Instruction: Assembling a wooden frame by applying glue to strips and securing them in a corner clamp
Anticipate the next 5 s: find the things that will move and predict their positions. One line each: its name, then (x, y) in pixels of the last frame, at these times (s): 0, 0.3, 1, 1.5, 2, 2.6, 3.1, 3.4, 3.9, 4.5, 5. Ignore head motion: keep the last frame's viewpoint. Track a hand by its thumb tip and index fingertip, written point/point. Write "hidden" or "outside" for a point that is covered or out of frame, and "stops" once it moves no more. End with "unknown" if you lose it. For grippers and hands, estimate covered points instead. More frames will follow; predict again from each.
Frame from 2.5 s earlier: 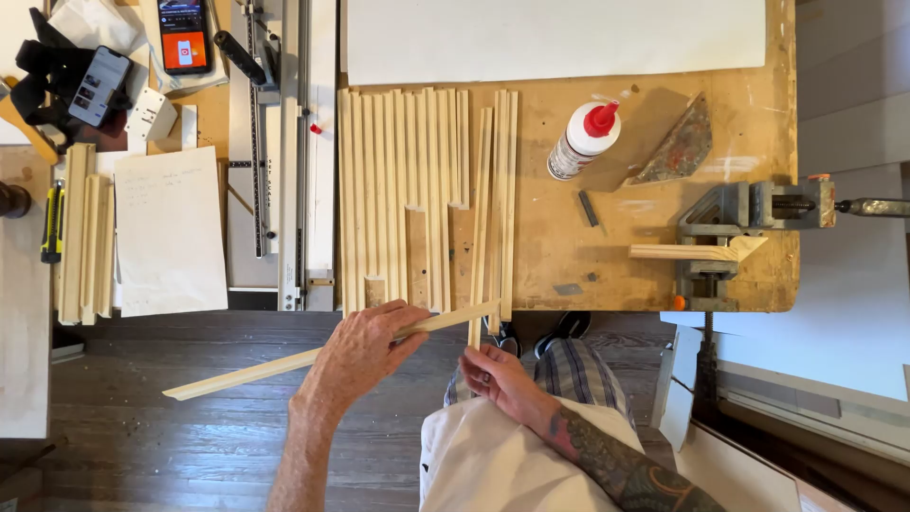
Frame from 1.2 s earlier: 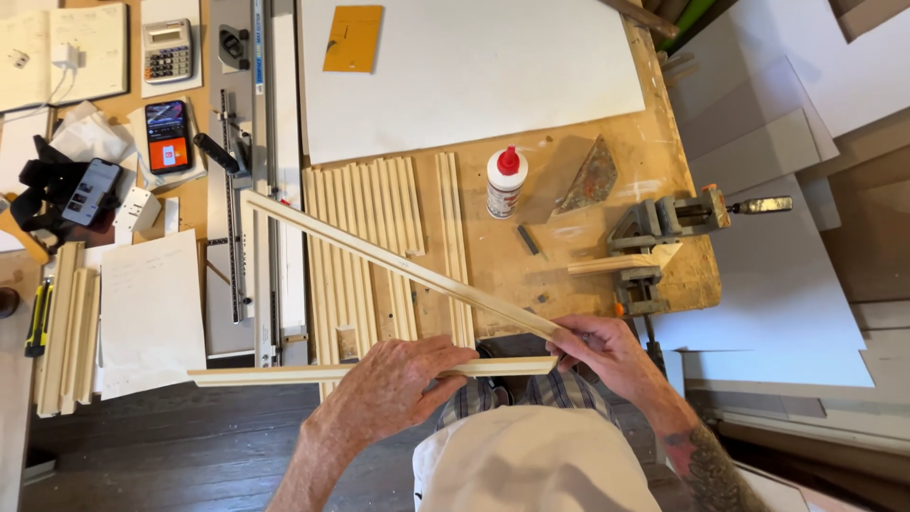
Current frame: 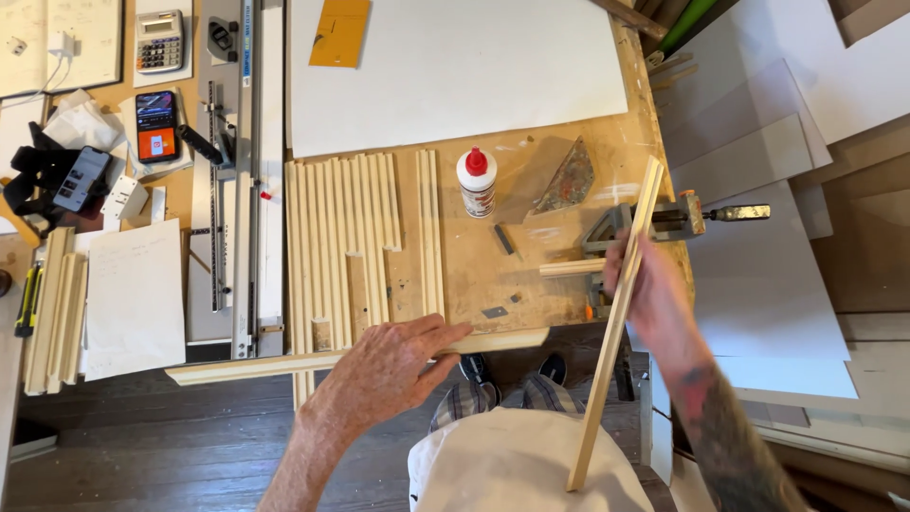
mitred wooden strip: (358, 358) (381, 342) (534, 297) (545, 247) (540, 247) (537, 252) (545, 255) (540, 243) (536, 250) (533, 213) (551, 278)
mitred wooden strip: (617, 321) (671, 319) (709, 328) (704, 268) (683, 258) (675, 261) (700, 256) (699, 260) (687, 263) (739, 284) (731, 313)
left hand: (456, 356)/(469, 324) (468, 336)/(485, 311) (598, 311)/(606, 298) (584, 253)/(591, 248) (573, 251)/(578, 242) (567, 247)/(577, 247) (591, 247)/(599, 244) (585, 248)/(594, 241) (575, 251)/(586, 245) (544, 220)/(527, 183) (524, 264)/(503, 261)
right hand: (640, 235)/(617, 238) (693, 282)/(673, 280) (667, 306)/(669, 299) (670, 253)/(669, 239) (655, 248)/(653, 239) (646, 252)/(644, 242) (664, 246)/(664, 235) (666, 252)/(666, 239) (654, 251)/(654, 240) (691, 280)/(689, 265) (682, 311)/(680, 293)

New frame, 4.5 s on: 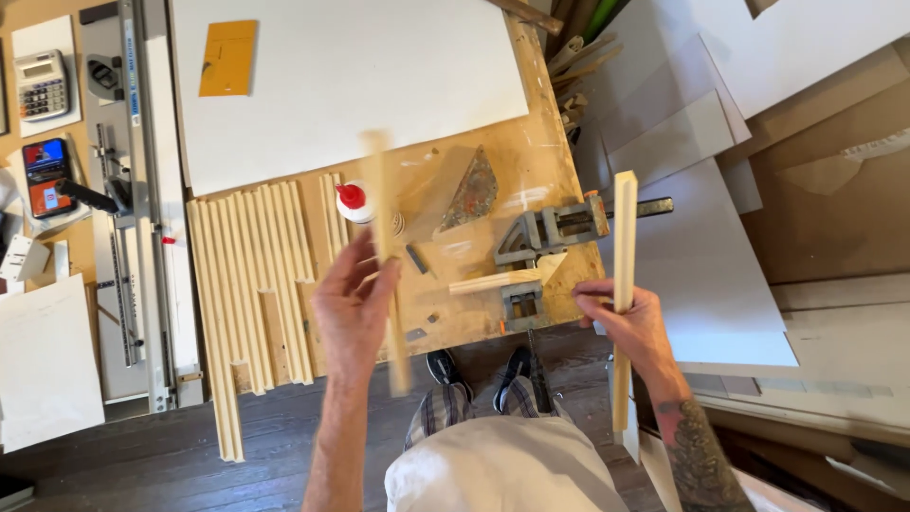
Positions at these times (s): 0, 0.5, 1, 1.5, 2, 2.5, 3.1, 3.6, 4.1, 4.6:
mitred wooden strip: (387, 263) (439, 313) (437, 343) (373, 387) (377, 442) (404, 480) (424, 409) (412, 422) (395, 461) (351, 471)
mitred wooden strip: (623, 302) (619, 330) (618, 322) (647, 375) (748, 303) (614, 428) (574, 241) (433, 371) (394, 424) (350, 446)
left hand: (400, 269)/(378, 233) (408, 303)/(390, 300) (517, 357)/(511, 313) (444, 380)/(479, 374) (437, 417)/(470, 405) (473, 483)/(502, 454) (495, 403)/(527, 393) (494, 468)/(521, 445) (467, 485)/(497, 452) (468, 444)/(462, 423)
right hand: (578, 301)/(576, 285) (573, 332)/(573, 313) (567, 334)/(563, 321) (649, 328)/(636, 326) (724, 307)/(723, 298) (623, 398)/(588, 414) (582, 277)/(589, 257) (487, 396)/(458, 376) (470, 408)/(428, 409) (522, 425)/(495, 393)

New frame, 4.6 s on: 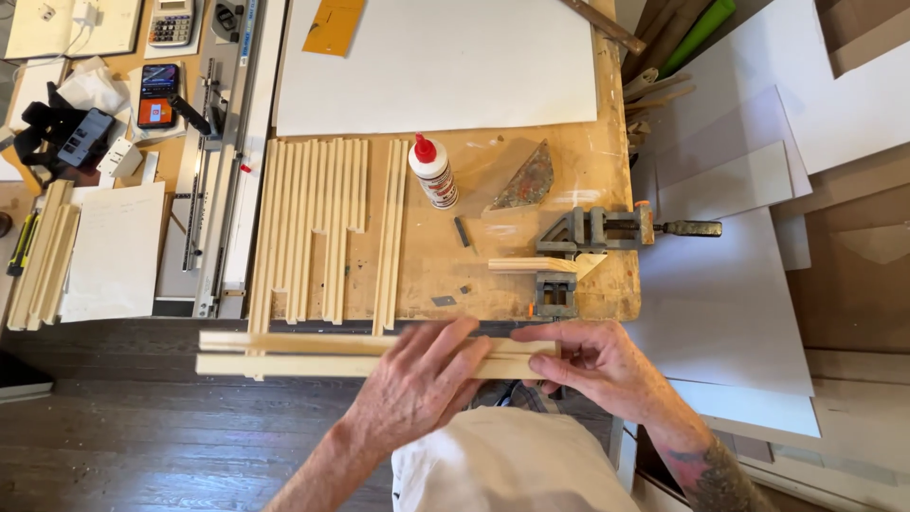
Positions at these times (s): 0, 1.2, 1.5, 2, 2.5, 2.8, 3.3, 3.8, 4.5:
mitred wooden strip: (373, 366) (303, 371) (292, 346) (303, 299) (304, 289) (306, 306) (251, 346) (213, 356) (216, 352)
mitred wooden strip: (377, 344) (297, 357) (284, 335) (294, 288) (297, 277) (294, 296) (240, 334) (202, 347) (203, 343)
white glue bottle with red nozzle: (434, 172) (434, 172) (434, 172) (434, 172) (434, 172) (434, 172) (394, 158) (377, 143) (327, 99)
left hand: (482, 370)/(483, 343) (387, 338)/(373, 306) (365, 327)/(345, 296) (370, 289)/(347, 255) (369, 272)/(345, 231) (363, 274)/(348, 237) (320, 304)/(304, 267) (290, 300)/(277, 264) (293, 309)/(293, 280)
right hand: (535, 367)/(514, 336) (393, 300)/(400, 296) (374, 295)/(382, 282) (371, 257)/(381, 242) (368, 232)/(387, 199) (423, 205)/(409, 216) (420, 136)/(412, 145) (416, 138)/(430, 121) (343, 102)/(365, 74)

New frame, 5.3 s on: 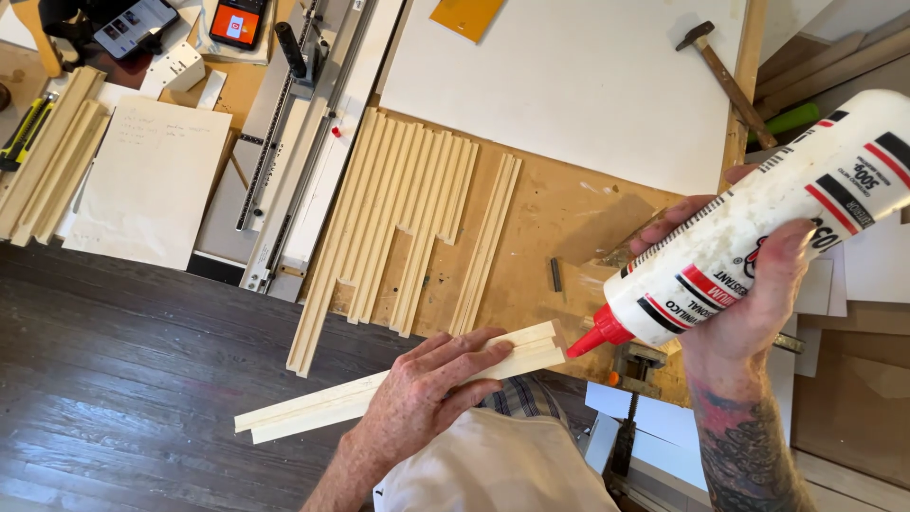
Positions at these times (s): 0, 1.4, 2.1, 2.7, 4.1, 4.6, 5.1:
mitred wooden strip: (409, 395) (410, 392) (369, 411) (378, 397) (418, 405) stops
mitred wooden strip: (395, 377) (397, 375) (353, 396) (368, 379) (409, 379) (407, 383) (415, 383)
white glue bottle with red nozzle: (754, 235) (740, 150) (568, 150) stops
left hand: (498, 382)/(507, 348) (499, 379)/(508, 346) (456, 377)/(460, 345) (460, 385)/(467, 347) (482, 428)/(503, 383) (481, 432)/(503, 386) (488, 432)/(510, 387)
right hand: (791, 229)/(724, 178) (710, 156)/(724, 104) (545, 166)/(549, 165) (505, 194)/(488, 183) (616, 388)/(571, 381) (615, 382)/(576, 374) (635, 402)/(603, 410)

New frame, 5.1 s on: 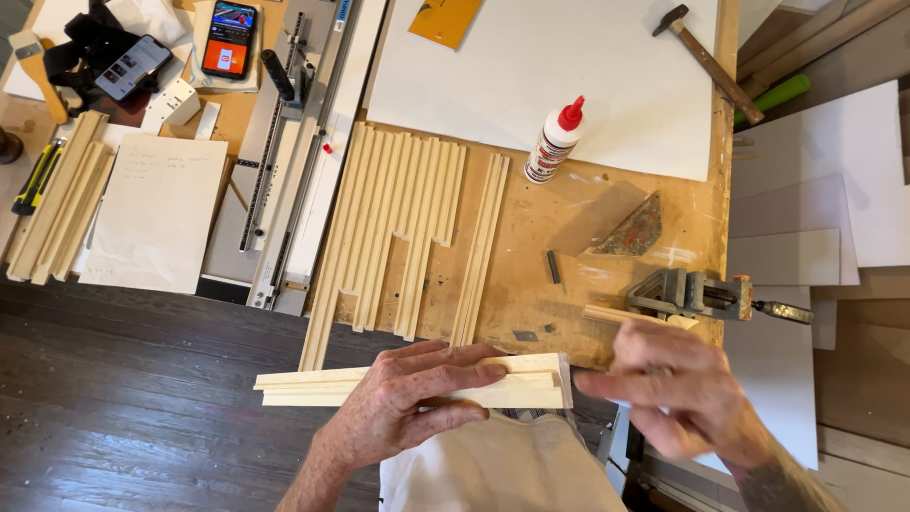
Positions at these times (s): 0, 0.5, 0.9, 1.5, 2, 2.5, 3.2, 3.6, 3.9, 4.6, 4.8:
mitred wooden strip: (417, 398) (415, 400) (417, 403) (419, 403) (421, 402) (423, 406) (428, 407) (431, 410) (436, 411) (424, 406) (420, 417)
mitred wooden strip: (408, 374) (406, 376) (408, 380) (410, 378) (409, 378) (412, 379) (417, 380) (421, 384) (424, 385) (409, 384) (404, 395)
right hand: (625, 376)/(589, 384) (622, 409)/(572, 406) (609, 406)/(569, 387) (625, 414)/(573, 378) (620, 414)/(556, 376) (655, 421)/(597, 380) (669, 469)/(572, 389) (662, 447)/(578, 381) (632, 455)/(580, 379) (559, 398)/(534, 385) (533, 379)/(540, 359)

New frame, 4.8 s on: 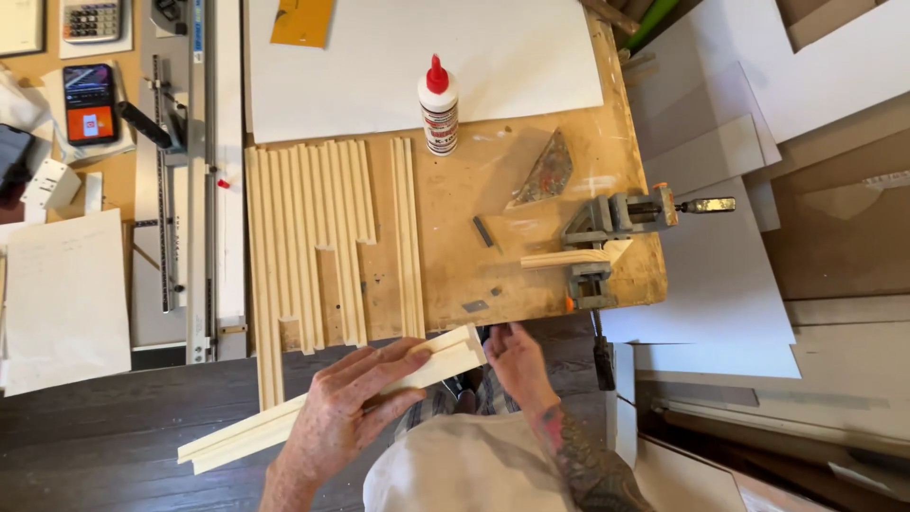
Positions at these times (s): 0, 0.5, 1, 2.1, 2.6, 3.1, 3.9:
mitred wooden strip: (338, 411) (387, 351) (519, 304) (668, 246) (504, 249) (494, 249) (495, 259)
mitred wooden strip: (326, 395) (364, 335) (502, 280) (669, 219) (605, 116) (595, 120) (602, 113)
left hand: (421, 395)/(425, 350) (519, 368)/(531, 364) (668, 334)/(660, 337) (754, 275)/(752, 271) (542, 243)/(557, 229) (538, 250)/(554, 241) (539, 201)/(540, 193)
right hand: (503, 342)/(506, 321) (543, 391)/(495, 284) (665, 348)/(614, 269) (713, 239)/(653, 207) (606, 144)/(611, 102) stops

